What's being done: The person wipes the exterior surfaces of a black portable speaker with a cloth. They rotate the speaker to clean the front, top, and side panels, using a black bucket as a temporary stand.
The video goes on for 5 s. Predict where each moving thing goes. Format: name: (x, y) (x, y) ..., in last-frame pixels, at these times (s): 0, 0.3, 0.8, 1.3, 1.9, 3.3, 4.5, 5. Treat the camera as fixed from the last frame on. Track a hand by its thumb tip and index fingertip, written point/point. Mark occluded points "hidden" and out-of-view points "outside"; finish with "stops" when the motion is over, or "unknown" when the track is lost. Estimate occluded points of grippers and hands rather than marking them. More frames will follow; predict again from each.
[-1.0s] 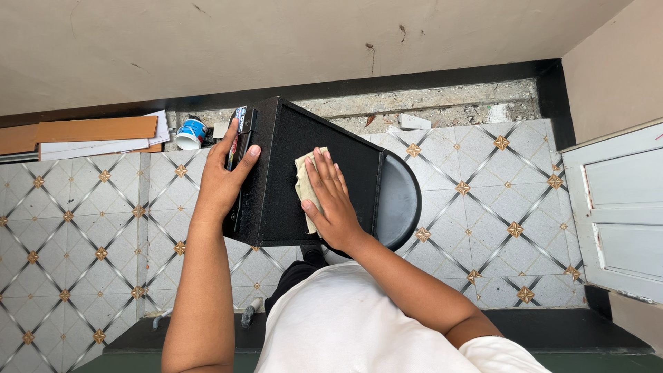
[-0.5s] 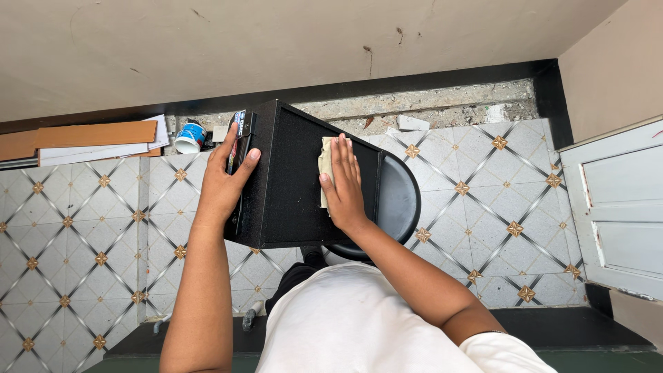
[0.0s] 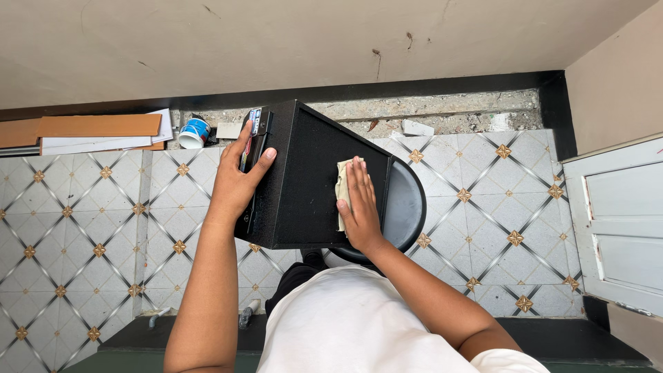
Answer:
pale yellow cloth: (349, 193) (330, 170) (341, 197) (354, 189) (370, 157) (371, 163) (320, 142) (325, 136)
left hand: (276, 152)/(250, 123) (277, 151)/(249, 121) (274, 153)/(249, 124) (275, 153)/(249, 124) (273, 154)/(249, 125) (260, 161)/(246, 126) stops
right hand: (339, 199)/(348, 164) (321, 175)/(331, 137) (338, 203)/(340, 169) (343, 191)/(362, 162) (365, 154)/(383, 133) (365, 161)/(385, 143) (308, 147)/(328, 110) (317, 127)/(332, 97)

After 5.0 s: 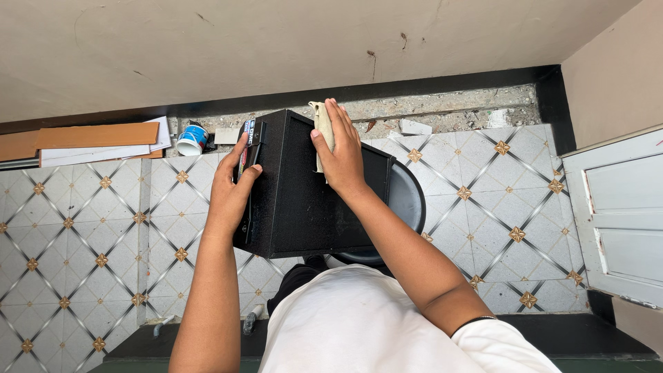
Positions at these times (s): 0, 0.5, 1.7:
pale yellow cloth: (323, 140) (294, 177) (339, 182)
right hand: (315, 131)/(330, 101) (285, 199)/(291, 151) (326, 187)/(345, 154)

